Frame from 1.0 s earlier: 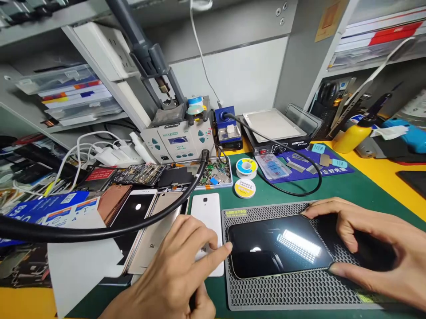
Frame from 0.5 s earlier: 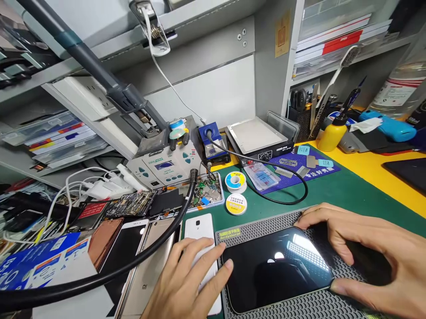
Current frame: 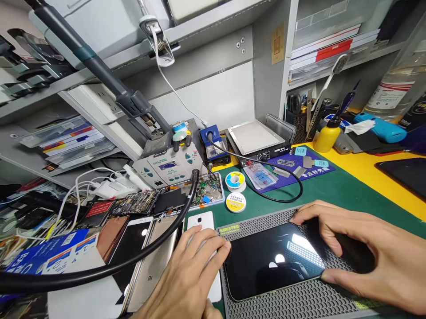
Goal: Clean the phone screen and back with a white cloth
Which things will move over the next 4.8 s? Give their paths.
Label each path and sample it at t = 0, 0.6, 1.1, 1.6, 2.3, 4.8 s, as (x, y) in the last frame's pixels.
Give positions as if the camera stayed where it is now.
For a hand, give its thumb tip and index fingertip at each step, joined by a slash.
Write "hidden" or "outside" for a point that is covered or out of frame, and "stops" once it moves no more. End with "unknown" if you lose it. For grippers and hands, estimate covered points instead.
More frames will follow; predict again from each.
left hand: (202, 288)/(231, 247) (202, 275)/(232, 271) (209, 273)/(235, 272) (215, 285)/(240, 273) (217, 280)/(245, 274) (220, 280)/(250, 286)

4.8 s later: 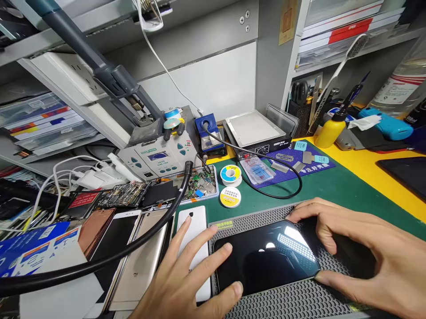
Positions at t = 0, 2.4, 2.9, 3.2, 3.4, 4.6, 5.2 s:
right hand: (319, 272)/(341, 258) (331, 285)/(348, 257) (323, 283)/(339, 259) (326, 284)/(340, 259) (325, 281)/(338, 259) (324, 277)/(336, 258) (323, 273)/(338, 256)

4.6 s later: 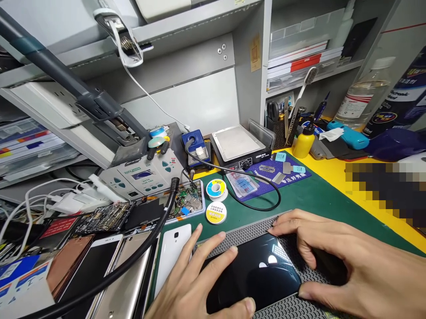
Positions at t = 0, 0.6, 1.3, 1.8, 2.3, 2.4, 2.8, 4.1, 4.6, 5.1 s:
black smartphone: (250, 275) (251, 276) (254, 276) (254, 276) (256, 276) (256, 275) (257, 274) (259, 271) stops
left hand: (227, 294)/(232, 250) (230, 290)/(243, 258) (238, 289)/(240, 246) (242, 290)/(242, 244) (246, 290)/(245, 245) (249, 289)/(246, 244) (250, 286)/(248, 242) (248, 286)/(274, 280) (252, 284)/(267, 262) (254, 280)/(265, 255)
right hand: (305, 294)/(315, 271) (304, 288)/(315, 270) (308, 291)/(319, 271) (308, 292)/(319, 270) (309, 289)/(319, 270) (311, 293)/(321, 270) (309, 296)/(319, 270) (313, 290)/(320, 270) stops

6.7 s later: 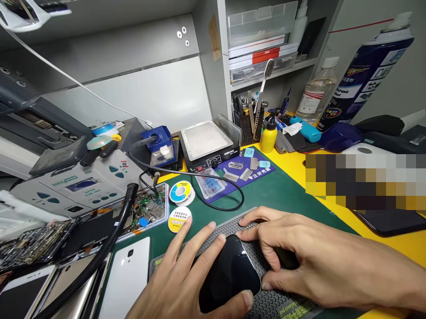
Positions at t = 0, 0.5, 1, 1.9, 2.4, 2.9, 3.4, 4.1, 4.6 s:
left hand: (230, 289)/(219, 239) (233, 285)/(222, 236) (230, 281)/(222, 234) (232, 278)/(223, 237) (229, 273)/(223, 237) (226, 268)/(223, 237) (222, 263)/(226, 236) (214, 263)/(247, 257) (215, 263)/(245, 253)
right hand: (266, 283)/(281, 273) (268, 281)/(279, 274) (268, 278)/(278, 273) (268, 278)/(258, 273) (266, 269)/(262, 273) (274, 277)/(274, 276) (274, 284)/(284, 279) (270, 277)/(274, 279) (272, 274)/(274, 279)

